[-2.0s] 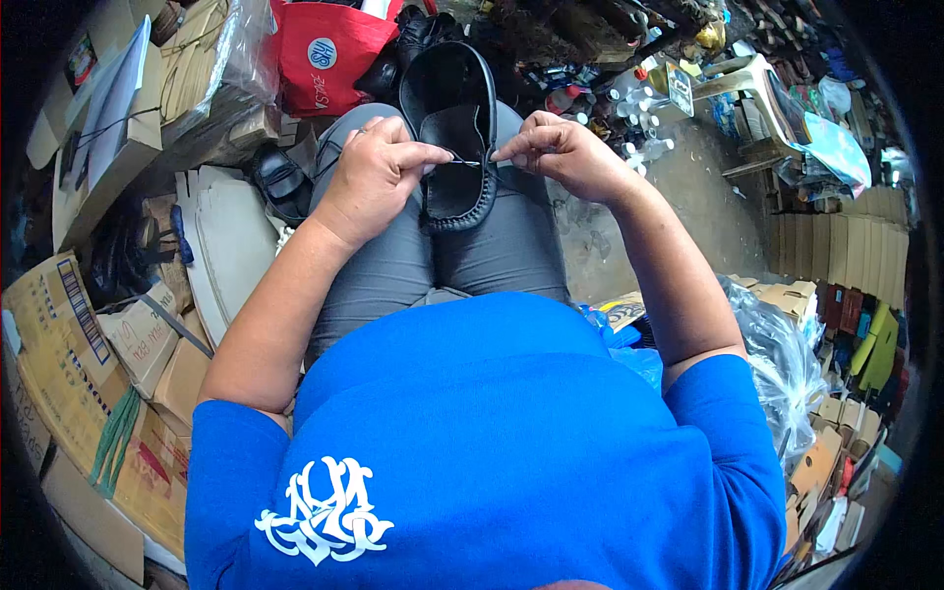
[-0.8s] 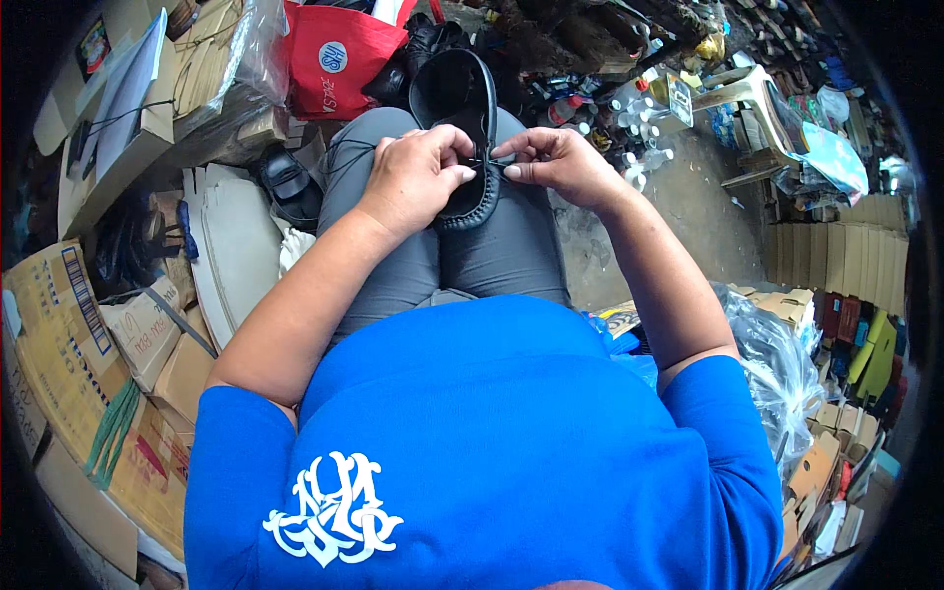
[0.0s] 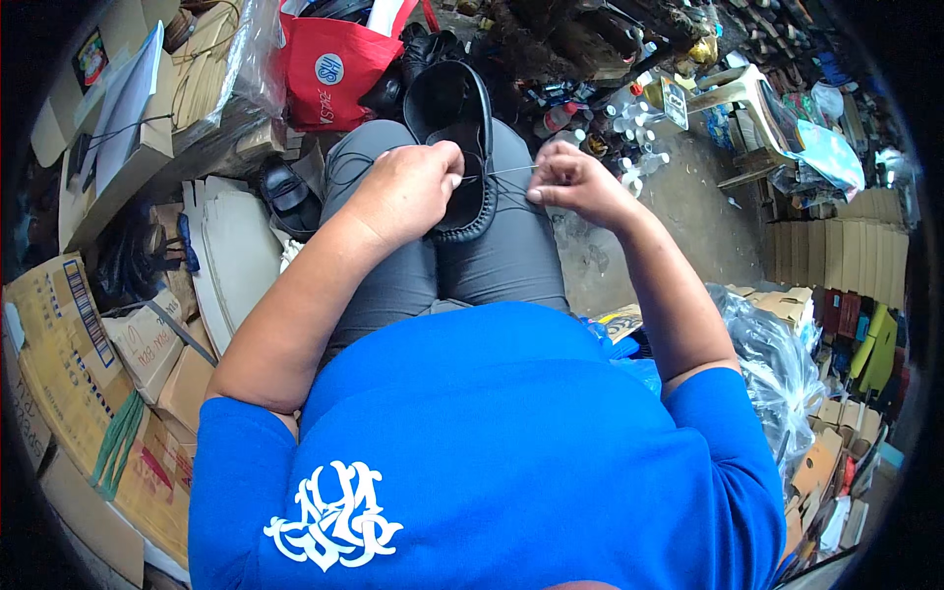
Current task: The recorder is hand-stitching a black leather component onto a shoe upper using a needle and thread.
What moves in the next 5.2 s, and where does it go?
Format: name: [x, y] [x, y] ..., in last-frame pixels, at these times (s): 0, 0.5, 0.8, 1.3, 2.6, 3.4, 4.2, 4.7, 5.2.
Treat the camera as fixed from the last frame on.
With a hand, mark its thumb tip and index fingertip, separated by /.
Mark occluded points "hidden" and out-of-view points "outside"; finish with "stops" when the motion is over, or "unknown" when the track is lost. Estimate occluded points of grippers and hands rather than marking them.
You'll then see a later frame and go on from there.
sewing needle: [513, 170] [520, 157] [524, 149] [532, 133] [495, 169] [492, 185] [482, 165] [485, 176] [502, 179]
black thread: [504, 186] [502, 177] [492, 179] [508, 155] [504, 184] [503, 199] hidden hidden [494, 190]
left hand: [452, 180]/[450, 174] [455, 183]/[457, 177] [439, 191]/[449, 185] [412, 180]/[411, 177] [474, 171]/[473, 115] [469, 185]/[475, 175] [463, 177]/[475, 164] [460, 173]/[471, 159] [432, 214]/[437, 162]
right hand: [530, 204]/[532, 185] [523, 164]/[522, 154] [517, 183]/[509, 178] [559, 114]/[545, 119] [520, 174]/[506, 163] [511, 192]/[497, 181] [502, 192]/[503, 188] [511, 182]/[502, 179] [513, 188]/[524, 195]

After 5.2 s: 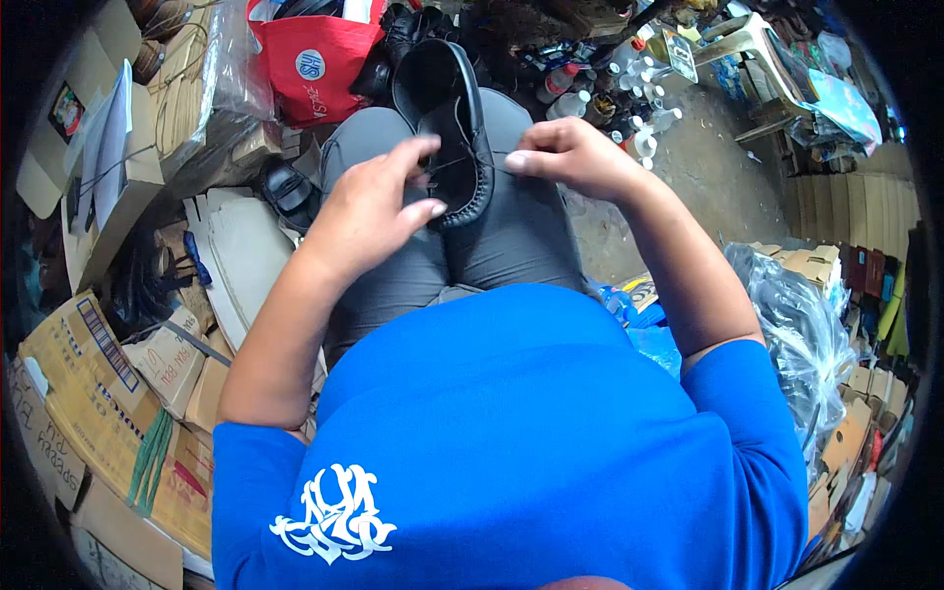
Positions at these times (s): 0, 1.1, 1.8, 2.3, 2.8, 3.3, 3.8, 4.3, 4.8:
black thread: [493, 167] [518, 169] [514, 147] [511, 145] [467, 136] [519, 159] [458, 156] [445, 154] [399, 175]
left hand: [429, 199]/[428, 144] [422, 137]/[432, 151] [455, 201]/[467, 162] [457, 200]/[469, 161] [452, 201]/[471, 164] [431, 152]/[449, 132] [376, 88]/[401, 101] [271, 207]/[277, 179] [274, 227]/[258, 172]
right hand: [513, 162]/[528, 168] [554, 186]/[564, 208] [557, 58]/[572, 3] [549, 93]/[553, 80] [501, 177]/[519, 168] [565, 142]/[550, 136] [513, 145]/[545, 167] [582, 123]/[563, 123] [490, 225]/[481, 191]

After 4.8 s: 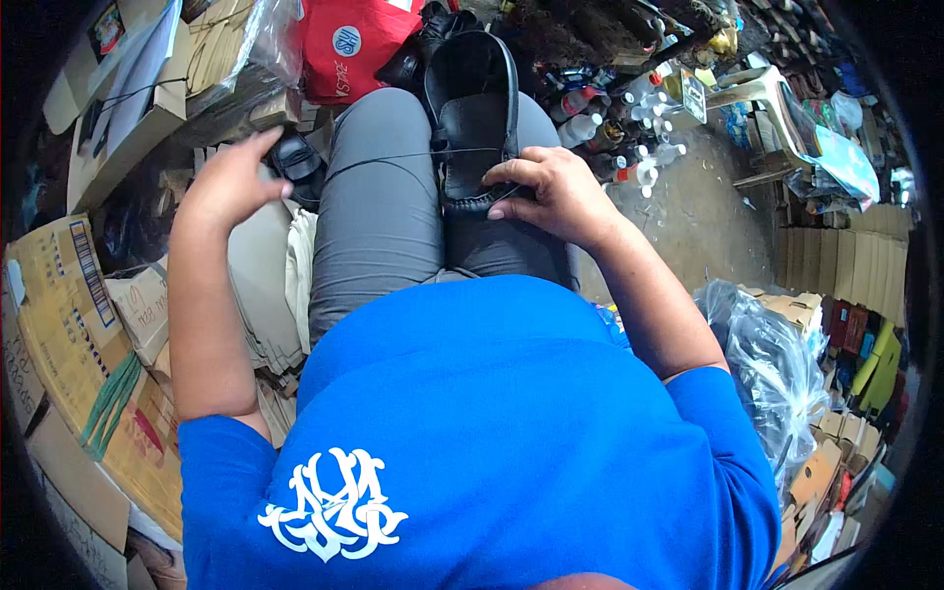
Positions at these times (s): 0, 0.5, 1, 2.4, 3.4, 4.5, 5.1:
sewing needle: hidden hidden [514, 152] [486, 130] [662, 216] [507, 145] [515, 139]
black thread: [420, 153] [474, 155] [523, 165] [502, 151] [550, 163] [510, 154] [523, 150]
left hand: [287, 182]/[282, 127] [428, 160]/[432, 139] [480, 134]/[486, 124] [472, 143]/[480, 127] [487, 138]/[490, 132] [476, 158]/[486, 123] [481, 155]/[499, 125]
right hand: [498, 215]/[495, 181] [508, 217]/[508, 183] [537, 168]/[521, 153] [489, 125]/[490, 140] [669, 237]/[660, 227] [532, 155]/[524, 150] [550, 148]/[521, 137]

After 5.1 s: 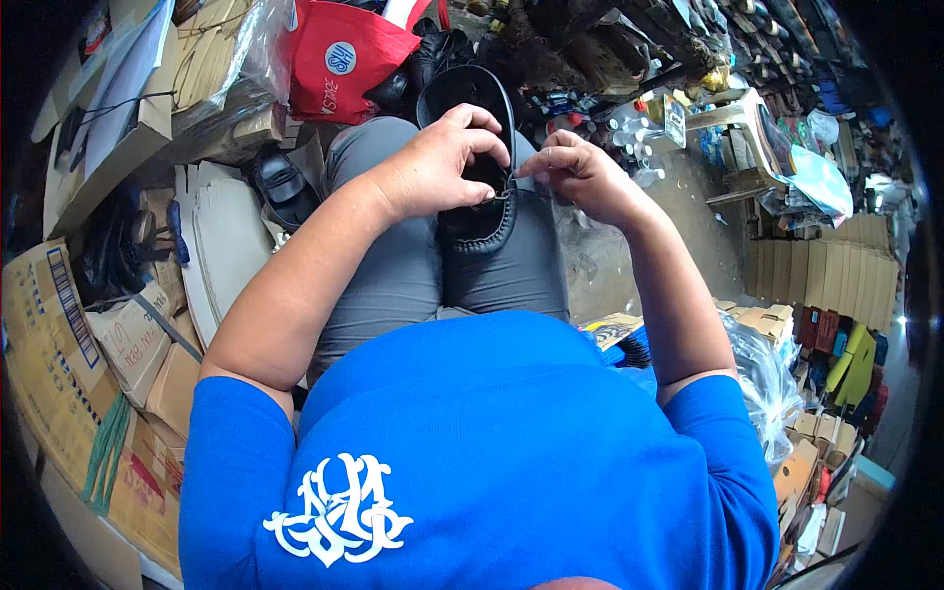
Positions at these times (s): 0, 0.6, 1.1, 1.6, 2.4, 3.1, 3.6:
black leather shoe upper: [472, 158] [501, 158] [492, 160] [495, 160] [491, 166] stops
sewing needle: [515, 177] [534, 203] [524, 210] [531, 203] [531, 206] [523, 203] [524, 202]
black thread: [522, 189] [529, 211] [370, 191] [371, 190] [357, 194] stops
left hand: [484, 195]/[503, 165] [518, 191]/[532, 186] [510, 227]/[511, 193] [518, 225]/[514, 189] [502, 193]/[493, 182] [495, 189]/[484, 176] [496, 188]/[488, 174]
right hand: [548, 187]/[522, 176] [553, 218]/[536, 203] [554, 227]/[534, 212] [541, 215]/[531, 204] [535, 214]/[527, 204] stops

